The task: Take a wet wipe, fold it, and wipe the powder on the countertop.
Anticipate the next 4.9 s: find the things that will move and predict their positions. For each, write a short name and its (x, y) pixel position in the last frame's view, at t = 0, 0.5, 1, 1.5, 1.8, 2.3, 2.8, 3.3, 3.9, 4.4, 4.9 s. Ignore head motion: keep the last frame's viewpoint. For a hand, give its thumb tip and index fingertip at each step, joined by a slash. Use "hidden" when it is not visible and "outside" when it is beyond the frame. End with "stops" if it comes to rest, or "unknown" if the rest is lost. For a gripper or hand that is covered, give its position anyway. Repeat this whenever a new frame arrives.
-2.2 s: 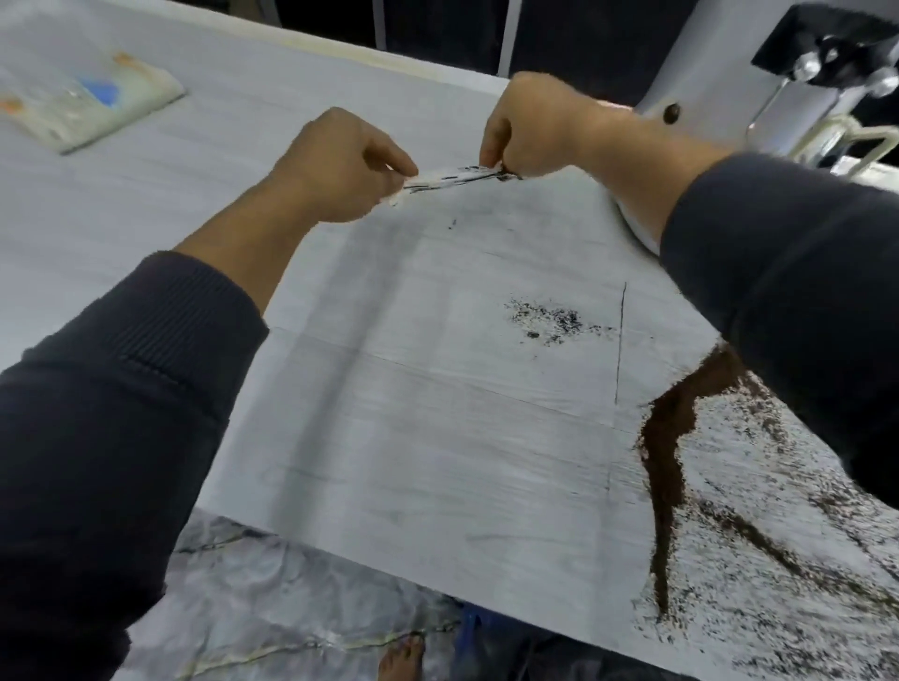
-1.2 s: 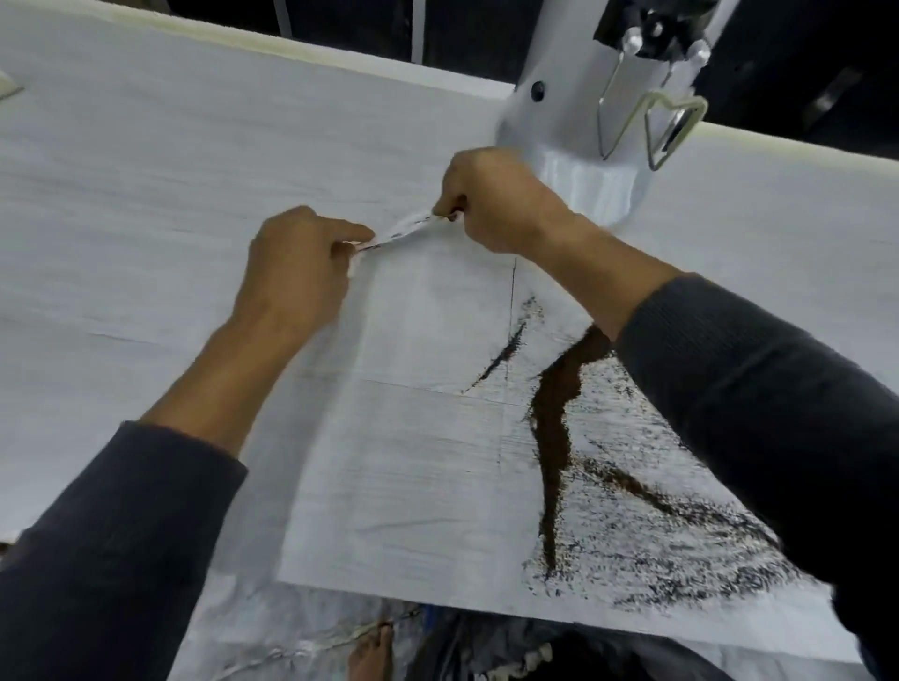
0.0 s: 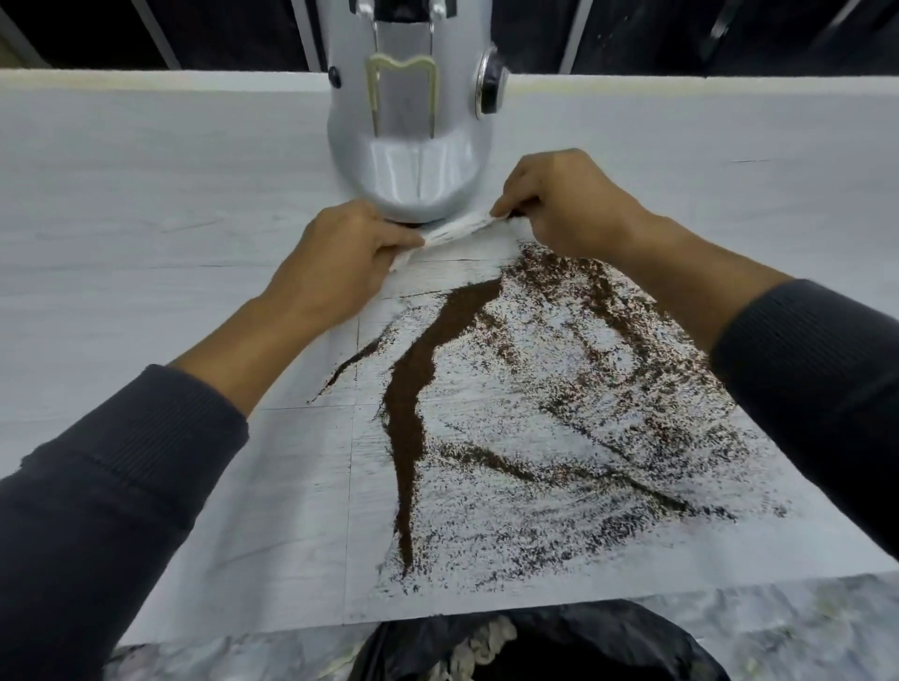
white wet wipe: (457, 229) (525, 274) (610, 231) (871, 338) (853, 375) (564, 310) (880, 407) (676, 404) (797, 468) (629, 281) (509, 299)
left hand: (393, 248)/(418, 233) (471, 263)/(491, 261) (550, 222)/(573, 215) (806, 286)/(834, 295) (811, 324)/(825, 325) (523, 278)/(541, 277) (825, 328)/(858, 353) (616, 339)/(656, 352) (772, 410)/(779, 411) (559, 239)/(584, 242) (446, 274)/(466, 270)
right hand: (535, 207)/(497, 210) (605, 260)/(566, 265) (684, 243)/(649, 239) outside outside/(876, 429) (596, 372)/(593, 371) outside (711, 489)/(688, 474) (840, 580)/(803, 560) (716, 320)/(675, 302) (596, 306)/(556, 308)

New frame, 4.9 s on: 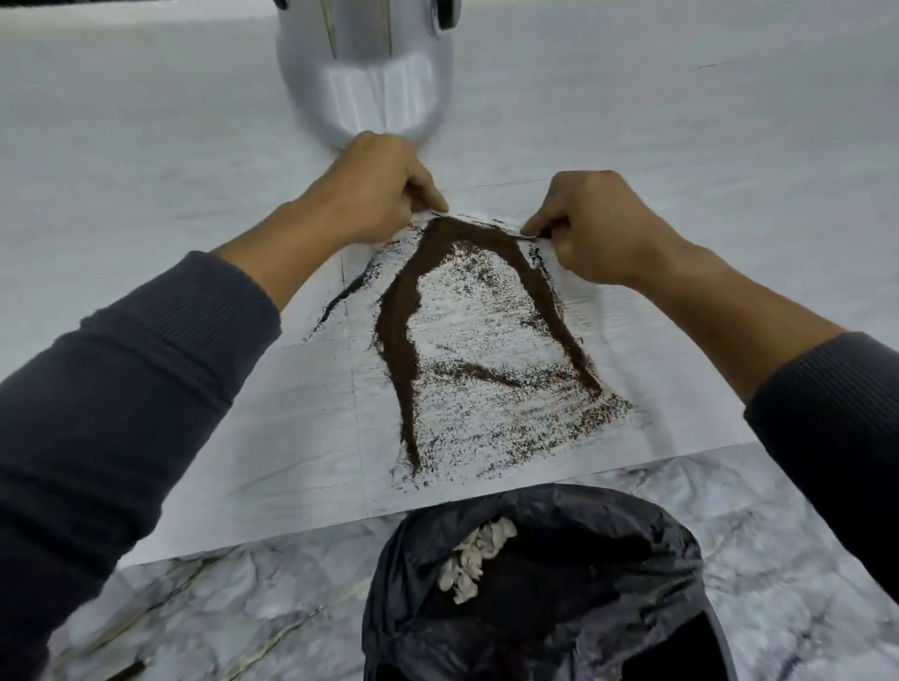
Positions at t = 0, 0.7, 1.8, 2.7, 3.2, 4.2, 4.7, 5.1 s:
white wet wipe: (483, 223) (338, 302) (356, 322) (542, 293) (553, 319) (583, 275) (569, 214) (506, 470)
left hand: (420, 204)/(439, 198) (312, 366)/(326, 346) (290, 362)/(311, 341) (481, 326)/(491, 306) (472, 331)/(495, 318) (510, 279)/(531, 259) (500, 202)/(523, 200) (403, 516)/(447, 482)
right hand: (566, 221)/(528, 228) (369, 240)/(347, 260) (436, 255)/(394, 279) (629, 241)/(580, 252) (644, 299)/(589, 302) (676, 263)/(632, 253) (654, 216)/(614, 207) (595, 456)/(557, 442)

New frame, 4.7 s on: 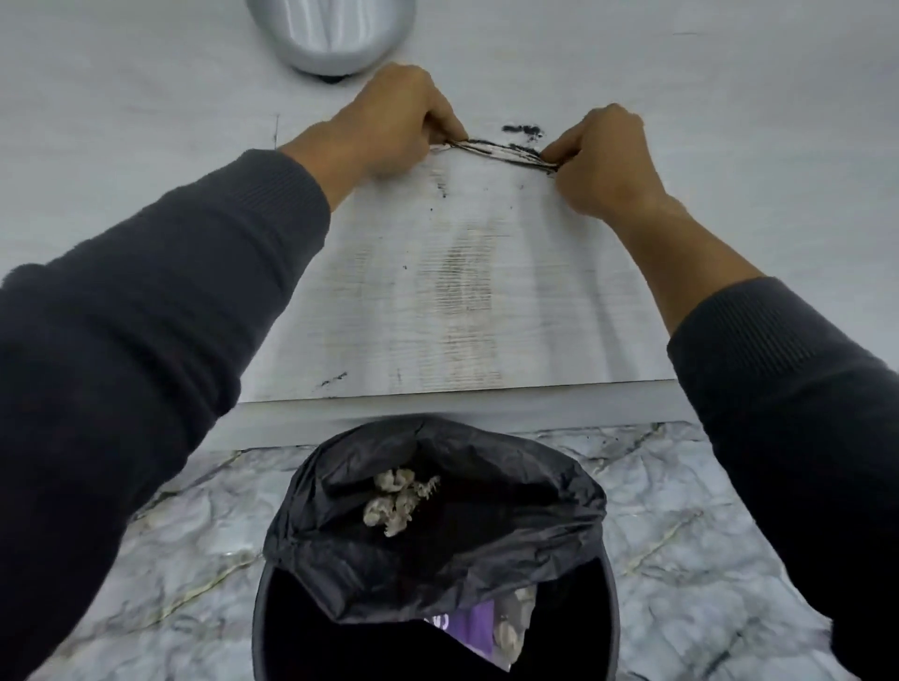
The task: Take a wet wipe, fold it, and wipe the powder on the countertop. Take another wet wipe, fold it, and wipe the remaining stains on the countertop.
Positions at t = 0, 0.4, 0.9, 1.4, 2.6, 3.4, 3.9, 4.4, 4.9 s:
white wet wipe: (503, 153) (393, 377) (540, 137) (573, 108) (522, 136) (456, 513) (471, 526) hidden hidden
left hand: (436, 133)/(460, 134) (289, 409)/(335, 382) (481, 123)/(497, 117) (505, 85)/(532, 88) (452, 128)/(479, 126) (400, 518)/(409, 502) (482, 535)/(455, 474) (352, 569)/(325, 495) outside
right hand: (583, 163)/(550, 153) (485, 378)/(451, 362) (619, 151)/(588, 133) (644, 133)/(624, 132) (594, 144)/(574, 137) (531, 516)/(501, 507) (497, 543)/(499, 491) (387, 586)/(413, 504) outside

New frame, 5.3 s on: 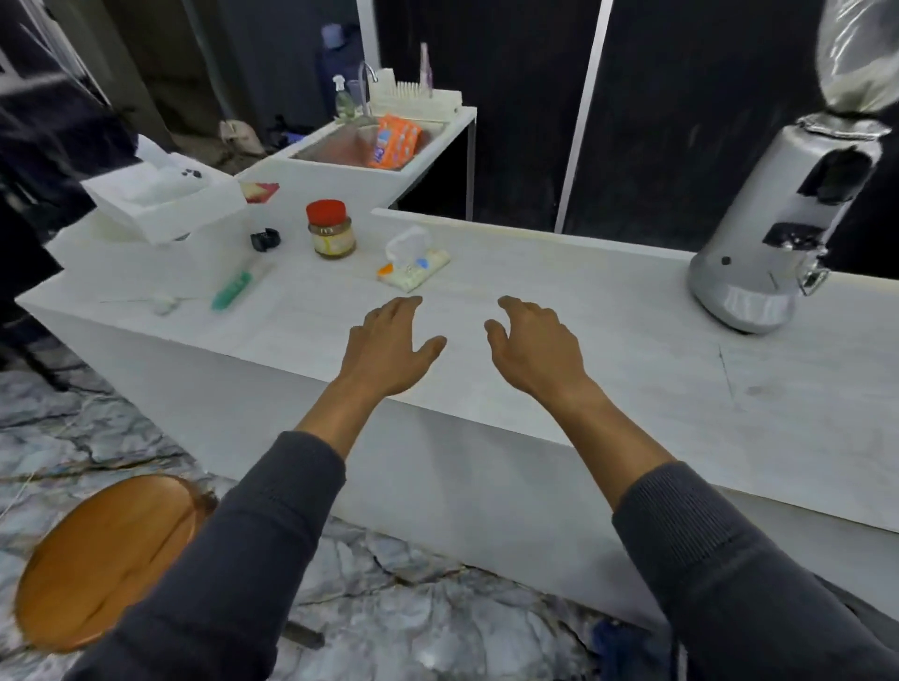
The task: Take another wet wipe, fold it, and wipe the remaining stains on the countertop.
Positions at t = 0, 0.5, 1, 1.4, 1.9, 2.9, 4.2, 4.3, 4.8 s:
white wet wipe: hidden hidden (421, 251) (457, 203) (508, 296) (521, 282) (548, 304) (549, 302) (543, 318)
pack of wet wipes: (414, 267) (414, 267) (423, 269) (432, 273) (422, 270) stops
left hand: (441, 335)/(415, 295) (416, 273)/(379, 251) (442, 267)/(423, 244) (445, 274)/(414, 255) (477, 237)/(476, 223) (498, 251)/(496, 254) (529, 299)/(532, 297) (531, 295)/(532, 291) (518, 315)/(524, 311)
right hand: (494, 321)/(506, 302) (435, 248)/(444, 232) (436, 246)/(428, 247) (492, 182)/(477, 181) (543, 328)/(531, 318) (565, 286)/(566, 289) (582, 307)/(572, 300) (587, 304)/(575, 298) (568, 319)/(560, 314)

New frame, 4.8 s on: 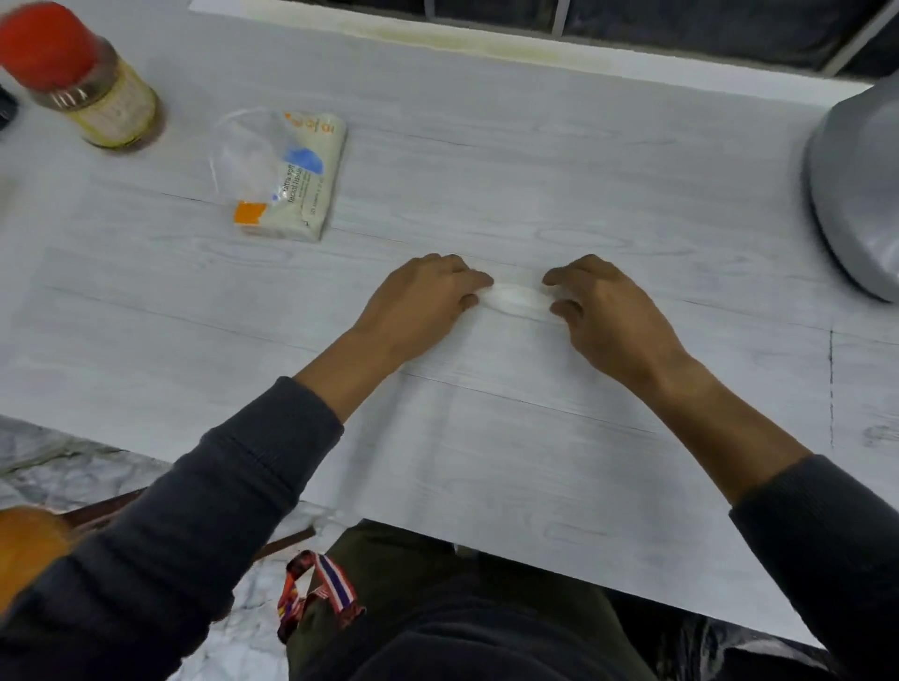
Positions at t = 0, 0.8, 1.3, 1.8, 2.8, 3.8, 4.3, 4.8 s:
white wet wipe: (517, 298) (504, 291) (352, 204) (560, 306) (395, 391) (811, 474) (653, 224) (766, 354)
left hand: (471, 295)/(484, 279) (443, 286)/(472, 278) (312, 223)/(326, 209) (537, 384)/(547, 365) (345, 435)/(357, 400) (727, 520)/(776, 490) (590, 231)/(614, 215) (722, 368)/(725, 363)
right hand: (563, 301)/(550, 285) (565, 301)/(540, 289) (408, 169)/(384, 179) (620, 266)/(579, 266) (446, 368)/(438, 361) outside/(844, 436) (735, 205)/(686, 201) (821, 352)/(797, 348)

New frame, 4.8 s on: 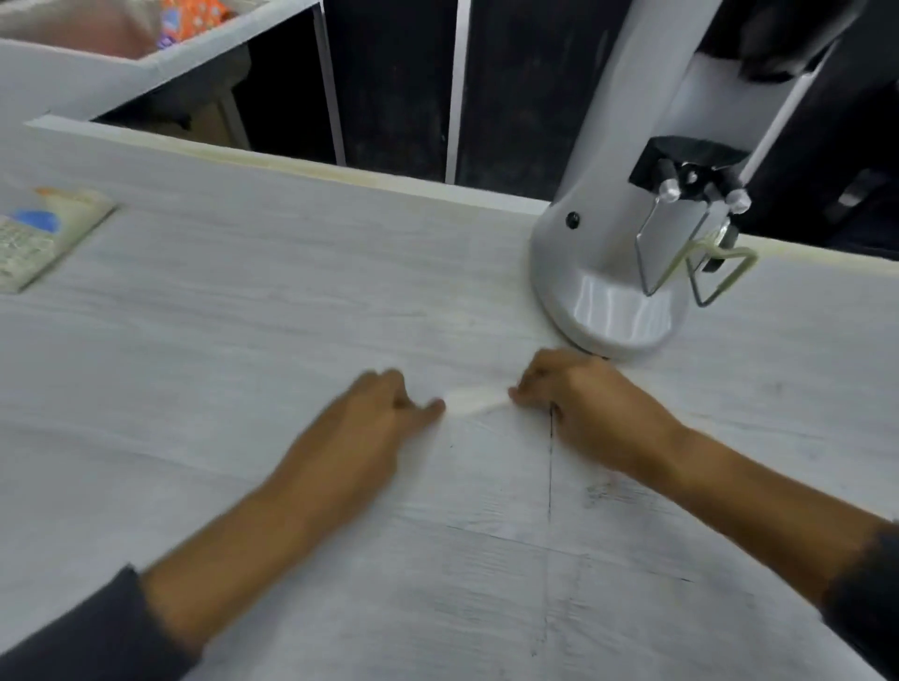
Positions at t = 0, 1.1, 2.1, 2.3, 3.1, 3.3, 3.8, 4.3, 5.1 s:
white wet wipe: (476, 402) (579, 469) (598, 460) (620, 543) (708, 644) (777, 594) (736, 584) (652, 383) (506, 382)
left hand: (420, 414)/(431, 411) (488, 497)/(548, 468) (545, 464)/(535, 459) (564, 566)/(561, 518) outside (722, 658)/(751, 588) (638, 608)/(697, 578) (590, 397)/(603, 369) (439, 395)/(459, 372)
right hand: (533, 400)/(519, 400) (666, 453)/(618, 445) (689, 469)/(639, 452) (718, 526)/(660, 519) (744, 564)/(706, 571) (850, 539)/(798, 546) (837, 586)/(779, 575) (728, 384)/(696, 379) (573, 379)/(549, 383)

